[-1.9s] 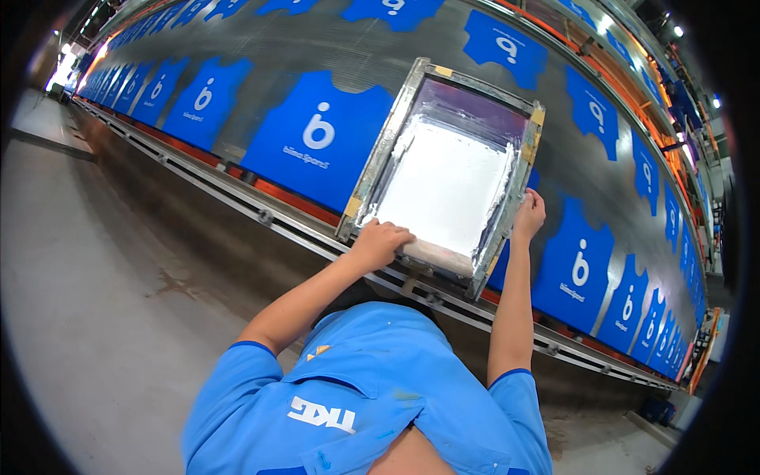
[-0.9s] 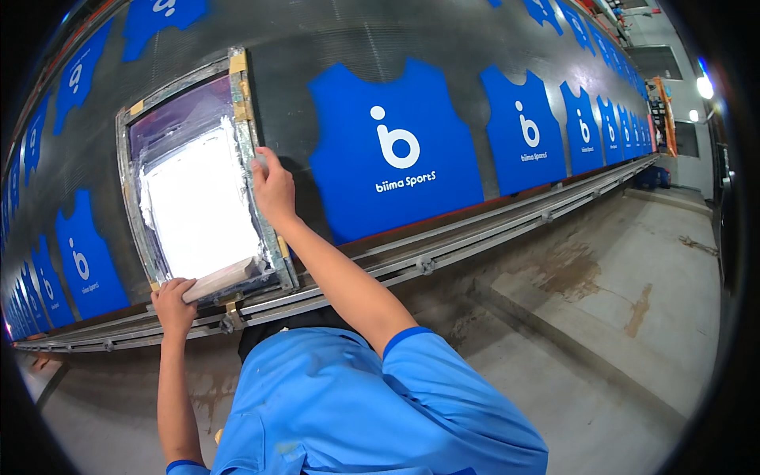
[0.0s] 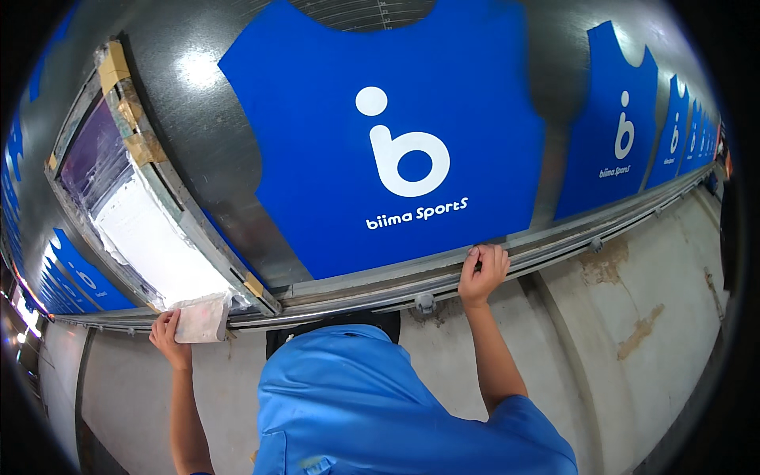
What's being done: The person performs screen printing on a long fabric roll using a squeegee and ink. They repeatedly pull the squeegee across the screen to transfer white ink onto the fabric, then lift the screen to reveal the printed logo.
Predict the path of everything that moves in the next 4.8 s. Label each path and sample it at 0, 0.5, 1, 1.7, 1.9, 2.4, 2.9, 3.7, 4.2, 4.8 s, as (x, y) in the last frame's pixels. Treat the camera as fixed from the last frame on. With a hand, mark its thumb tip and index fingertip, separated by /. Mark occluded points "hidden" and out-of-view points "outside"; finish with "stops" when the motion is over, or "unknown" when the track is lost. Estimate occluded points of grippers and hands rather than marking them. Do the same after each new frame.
light wooden squeegee with white ink: (201, 318) (201, 325) (194, 310) (184, 299) (189, 302) (197, 317) (189, 325) (198, 282) (227, 269) (195, 284)
left hand: (182, 327)/(176, 310) (180, 328)/(175, 311) (177, 321)/(172, 303) (169, 313)/(166, 295) (172, 316)/(168, 300) (180, 323)/(173, 307) (174, 329)/(168, 314) (181, 284)/(177, 271) (207, 272)/(205, 262) (176, 286)/(174, 270)
right hand: (475, 249)/(475, 252) (479, 252)/(478, 254) (476, 238)/(475, 240) (476, 231)/(474, 238) (476, 238)/(474, 243) (474, 246)/(477, 244) (471, 253)/(471, 252) (228, 304)/(214, 281) (264, 276)/(243, 274) (233, 296)/(209, 284)

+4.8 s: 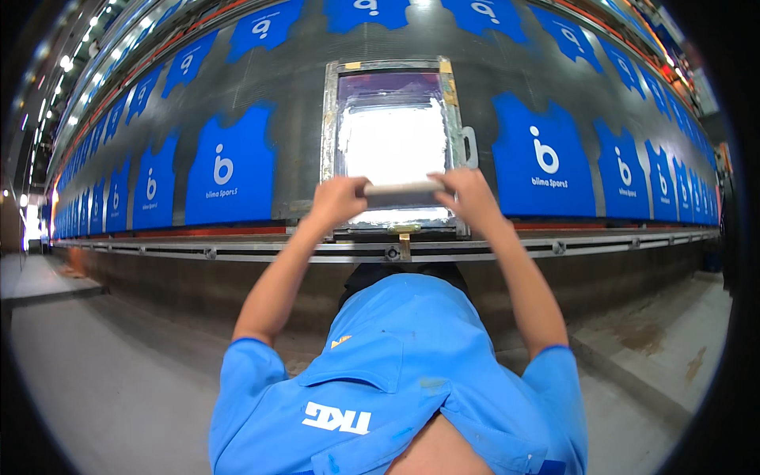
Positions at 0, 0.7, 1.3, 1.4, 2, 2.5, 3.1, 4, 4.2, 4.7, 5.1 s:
light wooden squeegee with white ink: (400, 191) (404, 184) (399, 170) (401, 170) (622, 229) (664, 240) (702, 255) (717, 237) (716, 243) (718, 236) (722, 235)
left hand: (363, 201)/(370, 190) (392, 190)/(366, 185) (396, 169)/(378, 167) (396, 165)/(380, 170) (574, 203)/(574, 223) (628, 217)/(626, 229) (686, 254)/(686, 263) (700, 233)/(700, 238) (701, 236)/(700, 242) (704, 228)/(704, 231) (711, 230)/(709, 230)
right hand: (439, 197)/(433, 176) (427, 189)/(425, 175) (447, 155)/(446, 139) (486, 147)/(485, 133) (544, 326)/(545, 320) (620, 303)/(621, 299) (610, 317)/(609, 317) (639, 309)/(636, 310) (642, 302)/(639, 303) (683, 282)/(681, 281) (672, 285)/(670, 285)

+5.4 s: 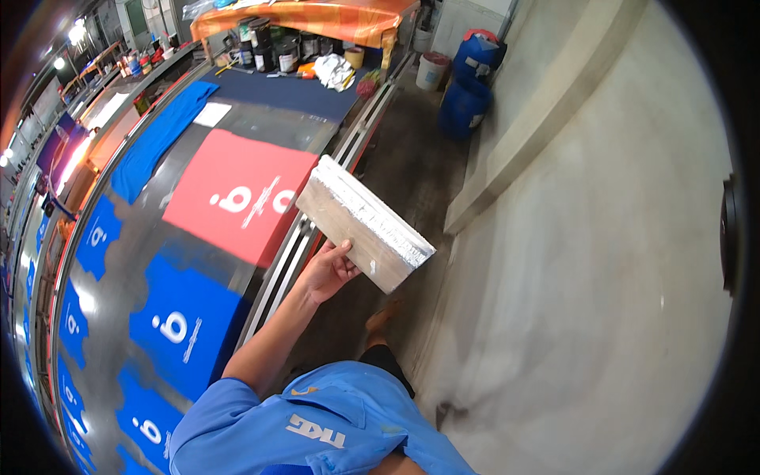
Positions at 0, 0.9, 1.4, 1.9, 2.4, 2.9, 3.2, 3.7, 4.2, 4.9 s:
light wooden squeegee with white ink: (363, 223) (373, 36) (412, 34) (425, 38) (411, 49) (424, 46) stops
left hand: (345, 243)/(350, 231) (321, 116)/(322, 110) (392, 124)/(373, 118) (414, 97)/(407, 100) (401, 103)/(397, 109) (417, 117)/(416, 130) (435, 113)/(436, 127) (433, 94)/(436, 97) (345, 35)/(340, 31) (353, 41)/(353, 40)
right hand: (414, 412)/(411, 417) (387, 87)/(383, 92) (349, 73)/(344, 81) (384, 67)/(379, 70) (406, 58)/(401, 63) (379, 77)/(374, 79) (382, 80)/(374, 81) (398, 85)/(381, 88) (292, 32)/(287, 36) (295, 48)/(292, 57)

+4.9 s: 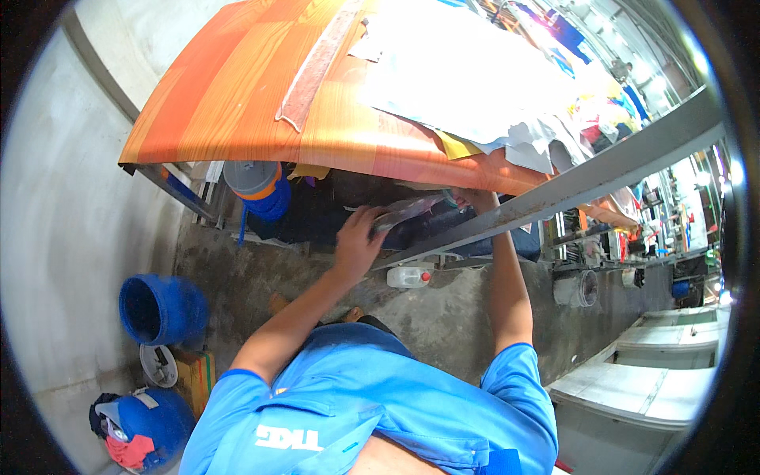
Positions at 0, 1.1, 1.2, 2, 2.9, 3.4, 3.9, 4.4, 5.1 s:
dark squeegee with pink stains: (406, 211) (125, 297) (121, 295) (204, 74) outside outside outside outside outside
left hand: (383, 231)/(382, 212) (92, 268)/(105, 263) (89, 265)/(103, 261) (191, 65)/(203, 90) outside (249, 44)/(246, 47) outside (288, 1)/(285, 5) outside
right hand: (463, 183)/(456, 179) (158, 319)/(157, 304) (152, 311)/(153, 299) (208, 38)/(238, 31) (309, 25)/(313, 29) outside (340, 19)/(340, 22) outside outside

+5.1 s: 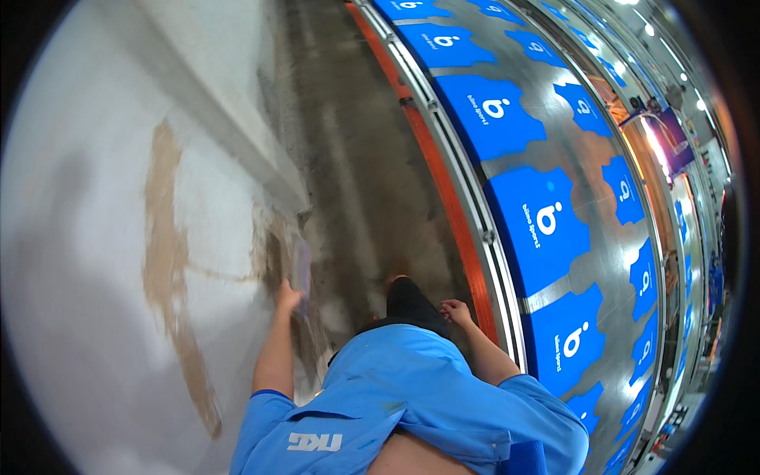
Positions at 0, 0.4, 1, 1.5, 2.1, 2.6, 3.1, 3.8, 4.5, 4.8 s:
metal screen printing frame with white ink: hidden hidden outside outside outside outside (407, 12) (381, 16) (376, 32) (376, 32)
dark squeegee with pink stains: (298, 273) (292, 233) (259, 128) (245, 68) outside outside outside outside outside outside
left hand: (303, 294)/(289, 282) (289, 252)/(279, 240) (280, 201)/(275, 197) (242, 77)/(239, 76) outside outside outside outside outside outside
right hand: (441, 301)/(439, 303) (386, 200)/(390, 209) (327, 79)/(325, 81) (382, 16)/(387, 17) (407, 18)/(413, 23) (408, 20)/(411, 25) (459, 19)/(464, 25) (408, 17)/(409, 20) (386, 17)/(392, 20) outside

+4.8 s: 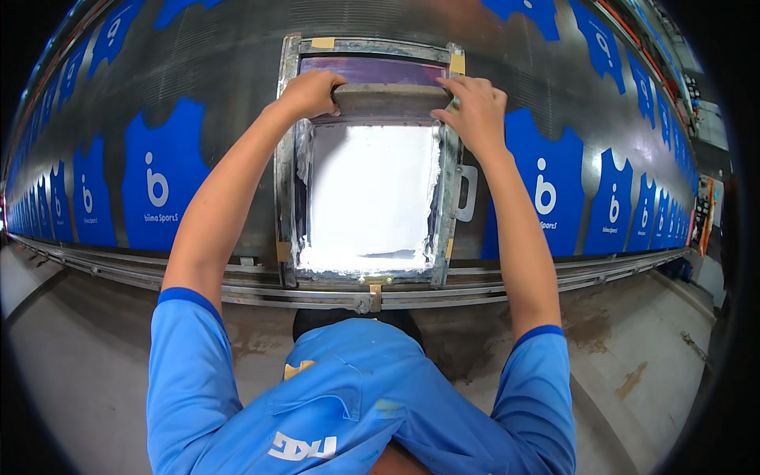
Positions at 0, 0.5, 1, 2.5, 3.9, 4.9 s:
metal screen printing frame with white ink: (369, 163) (369, 163) (369, 163) (369, 163) (369, 163) (355, 174)
dark squeegee with pink stains: (389, 100) (386, 99) (382, 233) (385, 122) (401, 131) (354, 299)
left hand: (333, 113)/(344, 92) (335, 111)/(340, 98) (334, 231)/(340, 226) (339, 128)/(337, 118) (375, 149)/(351, 124) (305, 301)/(317, 286)
right hand: (438, 113)/(443, 86) (426, 112)/(435, 100) (424, 236)/(424, 228) (426, 132)/(434, 122) (481, 183)/(487, 175) (467, 162)/(467, 156)

